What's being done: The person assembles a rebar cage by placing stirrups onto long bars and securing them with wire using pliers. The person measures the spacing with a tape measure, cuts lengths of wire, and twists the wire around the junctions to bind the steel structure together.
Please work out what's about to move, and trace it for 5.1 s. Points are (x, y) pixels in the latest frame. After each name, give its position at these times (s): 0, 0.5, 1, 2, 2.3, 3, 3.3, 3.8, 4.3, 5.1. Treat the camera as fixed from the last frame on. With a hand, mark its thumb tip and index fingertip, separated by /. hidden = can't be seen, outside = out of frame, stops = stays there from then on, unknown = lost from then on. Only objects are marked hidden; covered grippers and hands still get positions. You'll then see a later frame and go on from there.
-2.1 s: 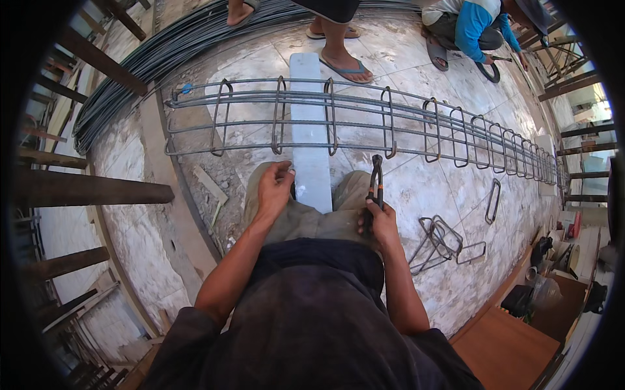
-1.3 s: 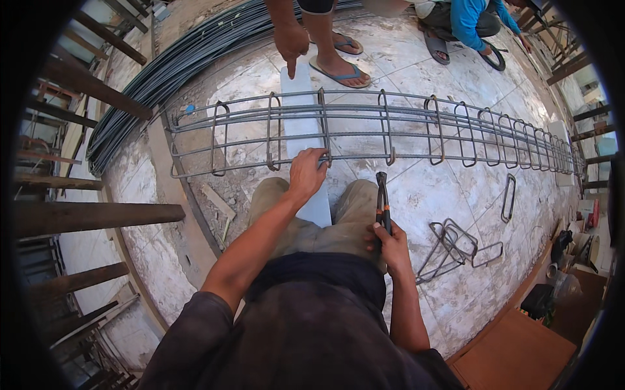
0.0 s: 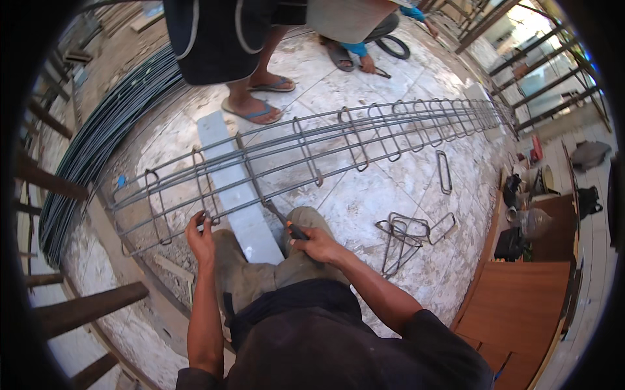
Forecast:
black pliers with orange-trimmed handles: (287, 223) (285, 229) (284, 227) (291, 223) (290, 221) (290, 222) (284, 224) (282, 225) (284, 216) (365, 258)
right hand: (294, 244)/(293, 236) (288, 246)/(288, 241) (285, 245)/(282, 235) (300, 240)/(295, 234) (297, 237)/(292, 231) (294, 241)/(292, 237) (290, 243)/(294, 241) (285, 244)/(284, 237) (291, 235)/(285, 227) (355, 276)/(356, 260)

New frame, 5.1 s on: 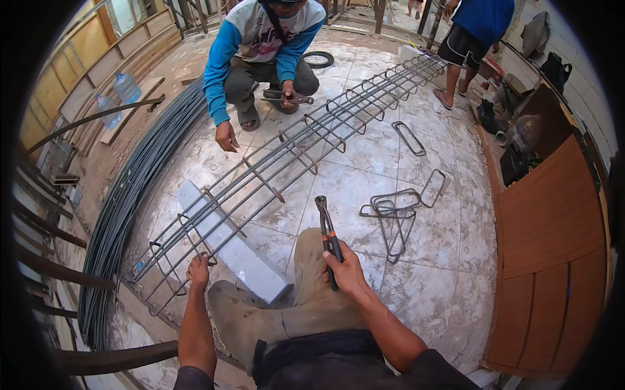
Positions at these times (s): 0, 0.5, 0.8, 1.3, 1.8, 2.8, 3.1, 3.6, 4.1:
black pliers with orange-trimmed handles: (328, 234) (334, 240) (334, 239) (324, 242) (280, 251) (278, 261) (279, 260) (276, 261) (281, 263)
left hand: (207, 255)/(206, 254) (213, 255)/(209, 257) (214, 255)/(210, 257) (215, 254)/(212, 257) (215, 260)/(212, 262) (217, 262)/(209, 261) (218, 262)/(210, 259) (214, 264)/(206, 261) (219, 261)/(212, 261)
right hand: (324, 254)/(323, 241) (336, 255)/(334, 247) (336, 253)/(333, 246) (328, 257)/(324, 246) (280, 263)/(279, 257) (275, 276)/(279, 268) (276, 273)/(280, 264) (272, 274)/(275, 266) (279, 274)/(281, 265)

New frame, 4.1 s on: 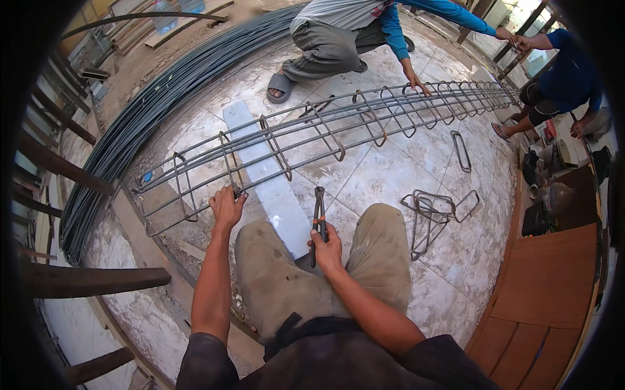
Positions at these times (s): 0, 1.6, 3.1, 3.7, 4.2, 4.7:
left hand: (246, 196)/(236, 194) (173, 213)/(164, 209) (184, 213)/(184, 208) stops

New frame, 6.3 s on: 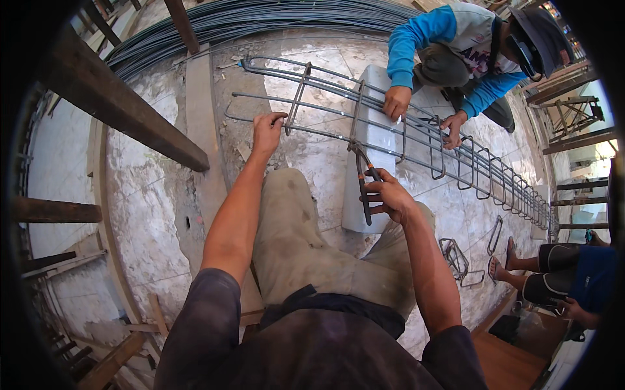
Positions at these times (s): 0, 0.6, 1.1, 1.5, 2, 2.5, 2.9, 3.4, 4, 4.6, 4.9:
black pliers with orange-trimmed handles: (365, 174) (354, 180) (351, 178) (372, 165) (364, 180) (360, 177) (346, 185) (348, 189) (402, 86) (378, 70) (374, 68)
left hand: (284, 121)/(288, 116) (283, 123)/(289, 117) (278, 122)/(283, 117) (283, 123)/(288, 118) (283, 123)/(289, 117) (282, 125)/(287, 118) (288, 123)/(293, 118) (285, 124)/(290, 119) (285, 129)/(289, 123) (280, 138)/(287, 130) (279, 141)/(287, 132)
right hand: (372, 185)/(370, 176) (341, 191)/(343, 199) (344, 185)/(343, 187) (369, 178)/(361, 169) (365, 192)/(366, 185) (353, 183)/(351, 195) (338, 192)/(340, 196) (353, 198)/(352, 190) (422, 93)/(405, 86) (388, 58)/(376, 68) (376, 55)/(368, 68)

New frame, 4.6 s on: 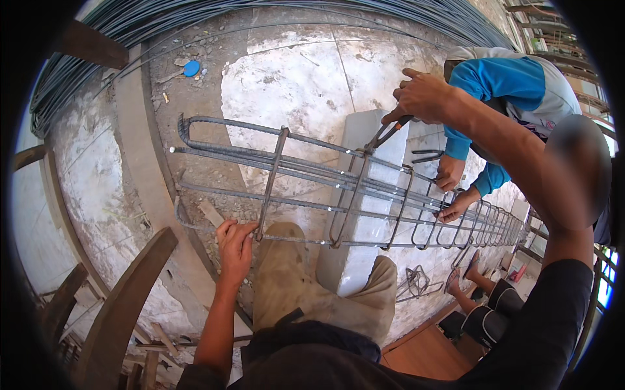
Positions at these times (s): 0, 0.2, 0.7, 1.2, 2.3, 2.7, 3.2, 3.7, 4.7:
black pliers with orange-trimmed handles: (390, 128) (384, 124) (399, 143) (410, 174) (405, 183) (391, 207) (367, 289) (385, 288) (370, 273)
left hand: (248, 237)/(255, 226) (248, 240)/(255, 228) (251, 242)/(258, 229) (249, 240)/(258, 227) (249, 240)/(258, 227) (252, 241)/(252, 229) (309, 205)/(311, 201) (326, 189)/(329, 200) (326, 190)/(329, 201)
right hand: (411, 112)/(387, 121) (393, 101)/(375, 118) (420, 131)/(413, 128) (433, 180)/(418, 169) (419, 191)/(415, 181) (385, 222)/(387, 224) (360, 298)/(357, 288) (382, 297)/(381, 286) (367, 270)/(360, 273)

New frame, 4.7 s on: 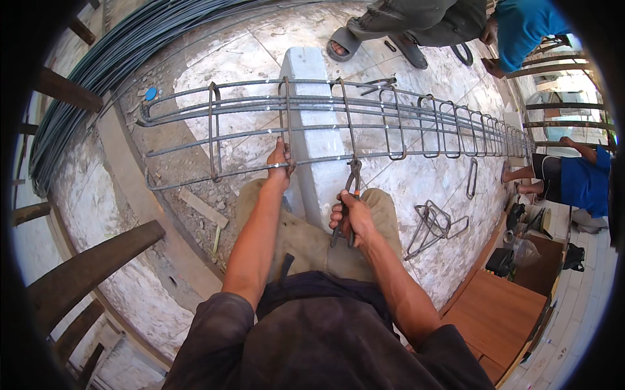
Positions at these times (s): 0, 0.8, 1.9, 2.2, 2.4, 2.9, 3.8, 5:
black pliers with orange-trimmed handles: (350, 193) (393, 120) (352, 60) (359, 61) (373, 75) (381, 125) (313, 136) (325, 115)
left hand: (279, 137)/(288, 148) (280, 137)/(289, 149) (292, 153)/(299, 162) (297, 158)/(301, 159) (295, 156)/(300, 158) (290, 148)/(297, 157) (288, 135)/(296, 148) (277, 137)/(284, 145)
right hand: (343, 191)/(340, 198) (395, 132)/(392, 126) (356, 44)/(341, 60) (364, 53)/(361, 53) (383, 69)/(385, 67) (383, 132)/(390, 138) (311, 139)/(315, 143) (309, 121)/(310, 122)

